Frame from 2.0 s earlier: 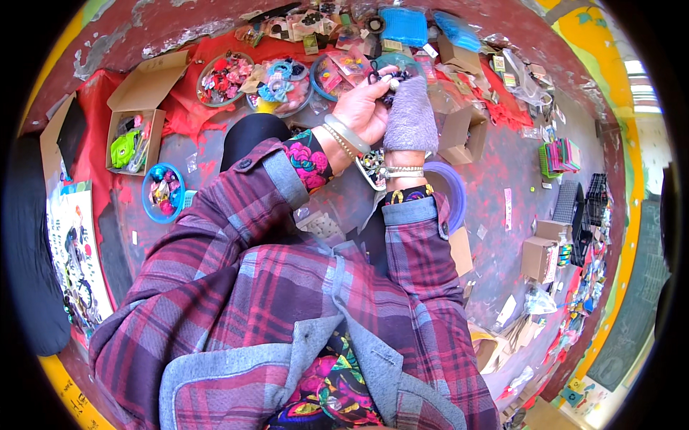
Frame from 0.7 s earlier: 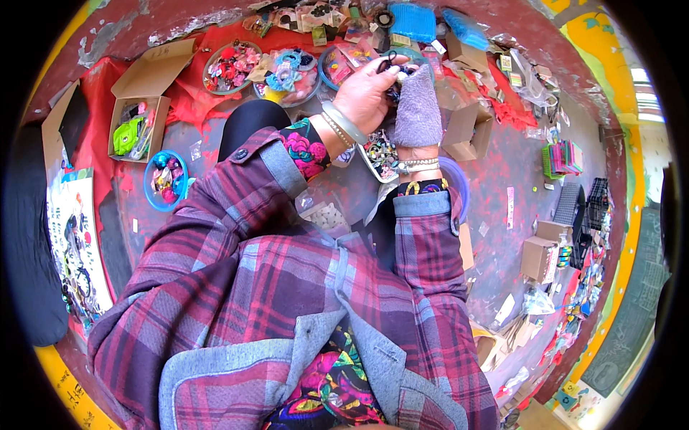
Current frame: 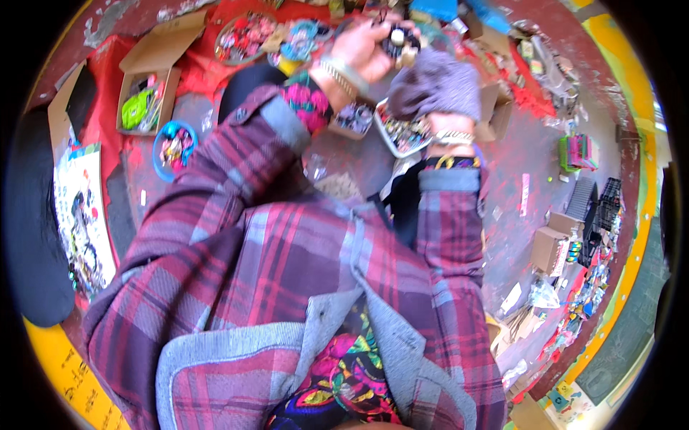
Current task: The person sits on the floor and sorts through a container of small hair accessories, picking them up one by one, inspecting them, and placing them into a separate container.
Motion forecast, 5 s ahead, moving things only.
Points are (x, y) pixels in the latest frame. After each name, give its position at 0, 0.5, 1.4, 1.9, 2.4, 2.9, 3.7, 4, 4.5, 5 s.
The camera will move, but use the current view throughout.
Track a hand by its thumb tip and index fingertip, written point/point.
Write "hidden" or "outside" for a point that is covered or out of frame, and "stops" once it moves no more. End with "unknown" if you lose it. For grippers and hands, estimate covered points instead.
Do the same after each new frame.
purple cloth: (436, 88) (447, 96) (482, 114) (526, 145) (519, 156) (515, 154) (493, 118) (479, 108) (472, 94) (468, 94)
bunch of dark hair ties with pearl beads: (398, 41) (326, 89) hidden hidden hidden hidden hidden hidden hidden hidden
bunch of yellow and cream hair ties: hidden hidden hidden hidden hidden hidden (440, 92) (433, 88) (428, 75) (426, 65)
left hand: (387, 22)/(399, 20) (325, 74)/(328, 73) (320, 119)/(320, 118) (392, 110)/(392, 110) (406, 119)/(422, 117) (420, 108)/(426, 101) (449, 83)/(454, 98) (439, 86)/(433, 97) (436, 60)/(442, 65) (438, 75)/(444, 68)
right hand: (420, 69)/(420, 63) (475, 77)/(458, 66) (510, 102)/(497, 88) (530, 133)/(532, 122) (549, 163)/(543, 142) (546, 154)/(540, 135) (517, 106)/(502, 88) (464, 85)/(460, 65) (460, 73)/(454, 61) (450, 75)/(451, 63)

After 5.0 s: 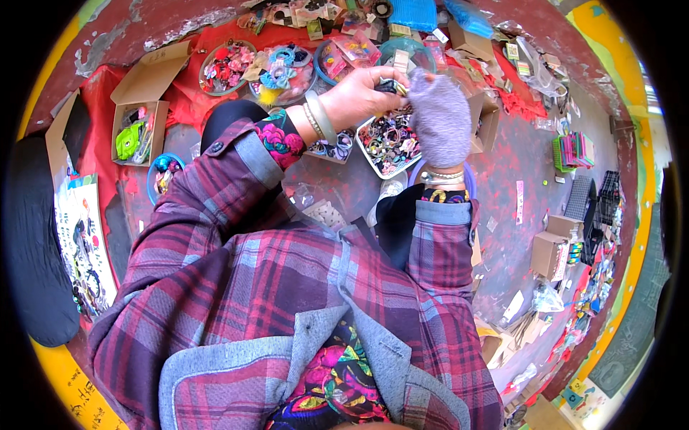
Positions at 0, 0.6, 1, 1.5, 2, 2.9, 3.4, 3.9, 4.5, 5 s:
purple cloth: (439, 117) (442, 120) (429, 121) (440, 125) (434, 120) (421, 124) (428, 137) (441, 146) (491, 171) (507, 179)
bunch of yellow and cream hair ties: (394, 90) (398, 95) (391, 96) (388, 86) (398, 94) (344, 96) (337, 141) (343, 143) hidden hidden
left hand: (405, 101)/(411, 92) (401, 95)/(407, 90) (403, 108)/(408, 105) (379, 69)/(396, 72) (379, 79)/(402, 82) (338, 98)/(337, 89) (322, 129)/(319, 121) (329, 150)/(334, 150) (350, 138)/(348, 135) (399, 152)/(411, 139)
right hand: (419, 98)/(419, 86) (427, 99)/(427, 85) (411, 107)/(404, 92) (461, 94)/(443, 94) (442, 87)/(421, 75) (441, 90)/(429, 85) (454, 110)/(440, 105) (467, 121)/(453, 119) (523, 177)/(512, 152) (540, 189)/(530, 166)

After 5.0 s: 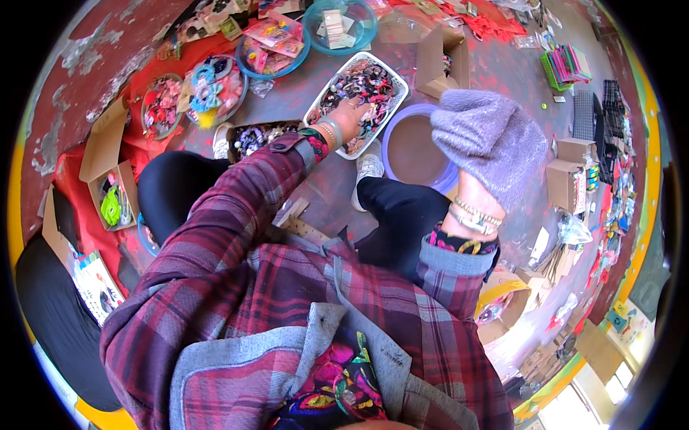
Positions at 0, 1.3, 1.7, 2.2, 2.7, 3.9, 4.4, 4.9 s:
purple cloth: (488, 141) (461, 122) (456, 117) (456, 116) (422, 116) (313, 93) (315, 94) (314, 99)
bunch of hair ties with pink and brown charms: hidden (343, 92) (368, 93) (358, 100) (311, 113) (247, 79) (267, 65) (248, 76)
left hand: (360, 127)/(370, 107) (329, 81)/(342, 79) (366, 70)/(376, 76) (357, 85)/(369, 85) (323, 89)/(346, 83) (233, 66)/(246, 63) (240, 60)/(250, 51) (216, 74)/(233, 59)
right hand: (536, 148)/(517, 114) (496, 105)/(470, 86) (487, 95)/(457, 80) (481, 95)/(460, 81) (447, 85)/(428, 78) (305, 49)/(298, 47) (281, 86)/(283, 67) (280, 75)/(287, 67)

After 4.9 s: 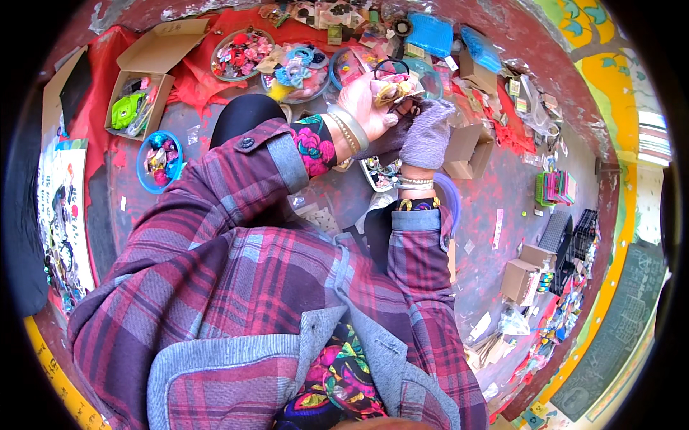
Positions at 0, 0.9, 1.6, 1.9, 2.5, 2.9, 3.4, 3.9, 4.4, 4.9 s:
purple cloth: (423, 133) (433, 139) (439, 137) (427, 141) (424, 143) (425, 151) (429, 153) (464, 174) (493, 184) (500, 198)
bunch of hair ties with pink and brown charms: (395, 90) (396, 119) (388, 112) (389, 112) (336, 119) (338, 138) hidden hidden hidden hidden
left hand: (376, 71)/(399, 74) (402, 99)/(410, 113) (397, 87)/(404, 107) (400, 89)/(408, 114) (339, 102)/(347, 112) (331, 136)/(330, 138) (337, 152)/(337, 148) (334, 157)/(342, 154) (328, 162)/(329, 160) (389, 145)/(397, 137)
right hand: (415, 105)/(417, 103) (412, 124)/(414, 112) (429, 109)/(429, 107) (412, 115)/(414, 102) (440, 121)/(430, 114) (444, 131)/(432, 122) (448, 131)/(439, 123) (485, 164)/(476, 146) (524, 191)/(517, 172) (524, 195)/(518, 181)

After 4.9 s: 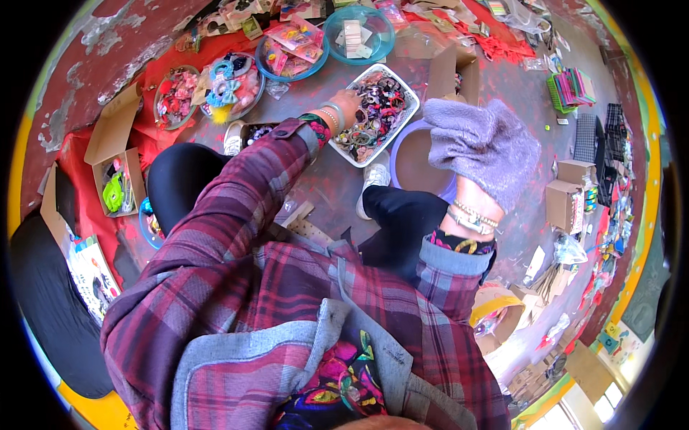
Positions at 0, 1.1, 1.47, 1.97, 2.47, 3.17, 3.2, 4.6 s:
purple cloth: (484, 147) (476, 138) (472, 142) (466, 139) (463, 136) (387, 122) (385, 123) (324, 92)
bunch of black hair ties with colored balls: hidden hidden (360, 114) (362, 123) (362, 110) (328, 74) (320, 75) (279, 77)
left hand: (352, 113)/(357, 100) (361, 106)/(364, 99) (358, 110)/(360, 106) (359, 108)/(362, 106) (364, 94)/(370, 100) (306, 32)/(336, 34) (298, 32)/(329, 32) (271, 65)/(288, 52)
right hand: (520, 132)/(503, 113) (513, 113)/(497, 110) (507, 122)/(488, 108) (486, 116)/(479, 104) (478, 107)/(459, 95) (343, 104)/(342, 91) (340, 106)/(335, 92) (285, 82)/(282, 61)

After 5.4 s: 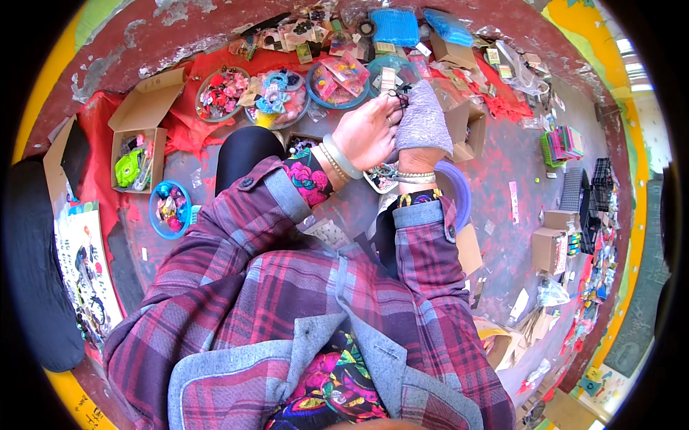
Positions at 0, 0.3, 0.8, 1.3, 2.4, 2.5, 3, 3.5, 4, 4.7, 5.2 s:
purple cloth: (423, 120) (404, 123) (401, 124) (405, 127) (413, 140) (423, 138) (422, 147) (414, 142) (420, 146) (487, 166) (500, 174)
bunch of black hair ties with colored balls: (398, 98) (375, 112) (370, 121) (370, 115) (365, 121) (348, 115) (310, 152) hidden hidden hidden hidden
left hand: (384, 95)/(414, 101) (376, 91)/(393, 91) (376, 97)/(391, 98) (356, 97)/(371, 97) (366, 112)/(370, 111) (347, 103)/(353, 102) (309, 142)/(307, 141) (310, 157)/(307, 156) (302, 171)/(302, 165) (355, 146)/(349, 149) (385, 158)/(384, 144)
right hand: (413, 108)/(417, 91) (388, 112)/(384, 94) (378, 119)/(378, 104) (416, 106)/(408, 95) (429, 106)/(416, 107) (437, 107)/(423, 107) (436, 115)/(423, 112) (427, 113)/(414, 110) (445, 120)/(430, 114) (514, 155)/(503, 140) (525, 168)/(517, 152)

